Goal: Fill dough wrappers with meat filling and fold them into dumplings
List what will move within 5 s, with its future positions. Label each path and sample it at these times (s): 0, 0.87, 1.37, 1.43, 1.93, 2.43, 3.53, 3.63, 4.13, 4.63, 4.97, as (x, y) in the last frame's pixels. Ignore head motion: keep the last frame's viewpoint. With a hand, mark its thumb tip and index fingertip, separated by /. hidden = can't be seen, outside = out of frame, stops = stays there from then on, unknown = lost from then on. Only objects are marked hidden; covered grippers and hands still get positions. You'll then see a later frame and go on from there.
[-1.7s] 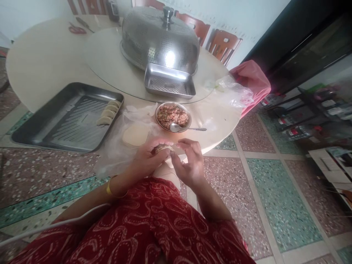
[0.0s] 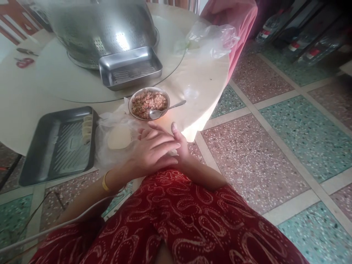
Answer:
folded dumpling: (173, 152) hidden hidden hidden (167, 149) (165, 149) (159, 152) (157, 151) (151, 154) stops
left hand: (178, 158)/(179, 148) (168, 151)/(169, 152) (167, 151)/(168, 151) (168, 151)/(168, 151) (163, 149)/(162, 150) (158, 148)/(158, 150) (150, 155)/(148, 156) (147, 154)/(146, 157) (148, 157)/(146, 150) (150, 157)/(151, 151) (150, 159)/(151, 155)
right hand: (173, 120)/(147, 127) (170, 121)/(147, 126) (171, 123)/(149, 125) (172, 122)/(148, 125) (169, 125)/(150, 125) (159, 136)/(151, 124) (167, 125)/(150, 124) (163, 128)/(148, 126) (156, 129)/(138, 131) (150, 131)/(134, 135) (152, 132)/(137, 137)

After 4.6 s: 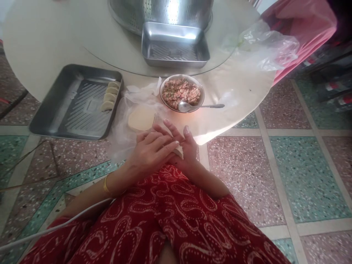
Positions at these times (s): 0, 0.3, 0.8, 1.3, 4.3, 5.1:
left hand: (173, 151)/(178, 146) (174, 153)/(176, 149) (170, 151)/(173, 151) (176, 151)/(175, 152) (177, 156)/(177, 152) (172, 154)/(172, 153)
right hand: (186, 125)/(165, 122) (186, 127)/(166, 125) (186, 127)/(164, 126) (182, 126)/(163, 128) (184, 133)/(168, 130) (188, 131)/(172, 127)

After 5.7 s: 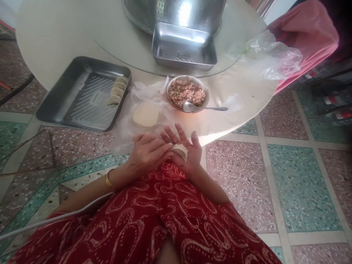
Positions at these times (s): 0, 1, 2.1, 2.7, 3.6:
folded dumpling: (180, 151) (176, 152) (111, 108) (110, 106) (115, 109)
left hand: (172, 152)/(171, 149) (170, 153)/(179, 146) (111, 110)/(116, 109) (105, 105)/(109, 103) (114, 111)/(113, 109)
right hand: (192, 129)/(176, 125) (183, 130)/(166, 124) (209, 115)/(190, 104) (210, 117)/(193, 106) (206, 118)/(190, 113)

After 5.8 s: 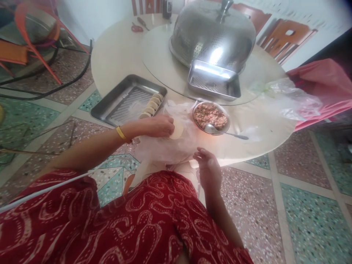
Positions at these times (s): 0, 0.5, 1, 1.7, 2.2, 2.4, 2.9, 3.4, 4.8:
left hand: (168, 133)/(165, 138) (168, 133)/(167, 137) (169, 121)/(168, 120) (169, 122)/(167, 125) (168, 122)/(167, 122) (167, 122)/(166, 122) (167, 121)/(165, 124) (163, 121)/(163, 125) (166, 122)/(177, 130)
right hand: (208, 158)/(201, 152) (181, 134)/(177, 133) (180, 124)/(178, 122) (178, 121)/(175, 121) (177, 121)/(173, 121) (176, 121)/(172, 121) (175, 121)/(171, 120) (175, 121)/(170, 121) (183, 109)/(181, 112)

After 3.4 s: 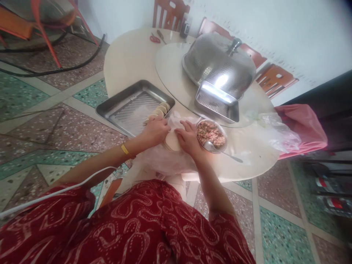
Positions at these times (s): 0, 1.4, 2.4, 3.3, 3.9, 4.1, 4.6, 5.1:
round dough wrapper: (173, 140) (179, 136) (209, 163) (187, 172) (198, 159) (195, 162) stops
metal spoon: (222, 152) (222, 152) (222, 152) (222, 152) (235, 152) (239, 148) (240, 149) (244, 150)
left hand: (167, 131)/(166, 134) (174, 134)/(182, 143) (204, 133)/(232, 152) (185, 151)/(199, 161) (193, 139)/(210, 150) (191, 144)/(205, 154) stops
right hand: (178, 133)/(173, 132) (190, 124)/(188, 126) (207, 180)/(204, 177) (215, 163)/(213, 160) (238, 155)/(232, 154) (236, 155)/(232, 154) (220, 151)/(217, 152) (239, 153)/(231, 153)

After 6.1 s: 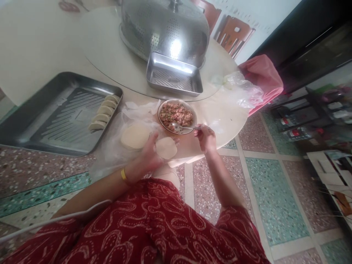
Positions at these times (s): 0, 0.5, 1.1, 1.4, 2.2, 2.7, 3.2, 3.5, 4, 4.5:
metal spoon: (189, 128) (189, 134) (183, 153) (181, 156) (193, 134) (192, 148) (188, 163) (186, 165) (191, 153) (193, 131)
portion of meat filling: (173, 128) (171, 135) (167, 146) (166, 147) (172, 141) (166, 146) (169, 150) (167, 151) (168, 150) (170, 145)
left hand: (159, 133)/(175, 137) (160, 129)/(175, 132) (157, 133)/(177, 137) (157, 133)/(177, 136) (165, 128)/(181, 132) (161, 133)/(178, 136) (162, 135)/(180, 141) (161, 133)/(181, 139) (161, 135)/(179, 140) (165, 130)/(181, 137)
right hand: (202, 123)/(197, 127) (206, 129)/(200, 132) (201, 166)/(193, 161) (201, 167)/(193, 164) (210, 133)/(202, 134) (206, 159)/(201, 157) (198, 173)/(193, 175) (199, 176)/(194, 177) (207, 160)/(203, 157) (199, 136)/(195, 135)

